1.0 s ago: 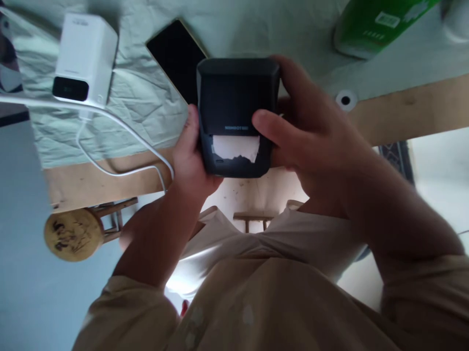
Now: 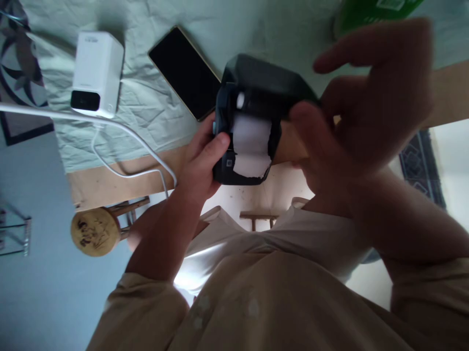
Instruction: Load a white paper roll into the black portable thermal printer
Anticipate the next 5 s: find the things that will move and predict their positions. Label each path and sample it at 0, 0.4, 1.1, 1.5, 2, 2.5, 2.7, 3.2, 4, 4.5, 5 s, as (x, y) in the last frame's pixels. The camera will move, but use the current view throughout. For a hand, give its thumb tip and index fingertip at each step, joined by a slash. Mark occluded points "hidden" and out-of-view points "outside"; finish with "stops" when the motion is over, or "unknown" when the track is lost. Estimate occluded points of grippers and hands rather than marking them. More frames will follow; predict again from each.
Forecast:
white paper roll with wide core: (251, 137) (255, 139) (424, 43) (391, 54) (395, 63) stops
white paper roll with narrow core: (336, 97) (336, 97) (336, 97) (336, 97) (330, 98) (272, 117) (260, 117) (259, 117) (252, 139) (251, 167) (247, 168)
left hand: (220, 122)/(238, 121) (229, 127)/(241, 120) (223, 119)/(235, 117) (221, 119)/(234, 116) (220, 122)/(234, 112) (226, 123)/(236, 121) (223, 124)/(234, 115) (230, 124)/(237, 120) (244, 154)/(230, 116) (240, 157)/(231, 114) (212, 122)/(232, 113)
right hand: (289, 112)/(300, 74) (262, 132)/(257, 116) (420, 36)/(403, 39) (370, 84)/(408, 26) (317, 117)/(322, 72) (274, 138)/(257, 89) (267, 129)/(253, 102) (264, 123)/(259, 121) (279, 134)/(276, 107) (260, 149)/(255, 98) (255, 152)/(252, 103)

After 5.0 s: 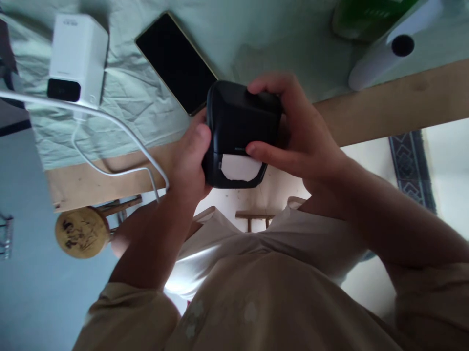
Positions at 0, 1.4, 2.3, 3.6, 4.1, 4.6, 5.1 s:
black portable thermal printer: (241, 134) (251, 140) (238, 129) stops
white paper roll with wide core: (385, 59) (385, 59) (385, 59) hidden (290, 136) (310, 130) (293, 97)
white paper roll with narrow core: (241, 167) (254, 141) (313, 93) (313, 93) (313, 93) (313, 93) hidden
left hand: (203, 115)/(226, 107) (233, 133)/(242, 112) (214, 111)/(223, 115) (210, 117)/(223, 108) (212, 118)/(224, 108) stops
right hand: (250, 150)/(247, 96) (252, 149)/(249, 123) (325, 103)/(354, 43) (393, 85)/(404, 12) (305, 138)/(288, 108) (314, 108)/(279, 106) (273, 125)/(267, 55)

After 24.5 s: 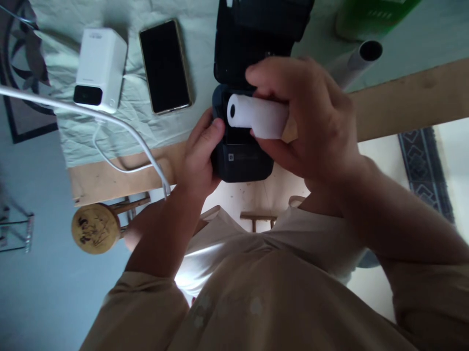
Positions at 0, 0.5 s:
white paper roll with narrow core: (257, 115) (247, 134)
left hand: (220, 109)/(235, 116) (225, 127)/(225, 92)
right hand: (261, 126)/(239, 77) (247, 158)/(257, 146)

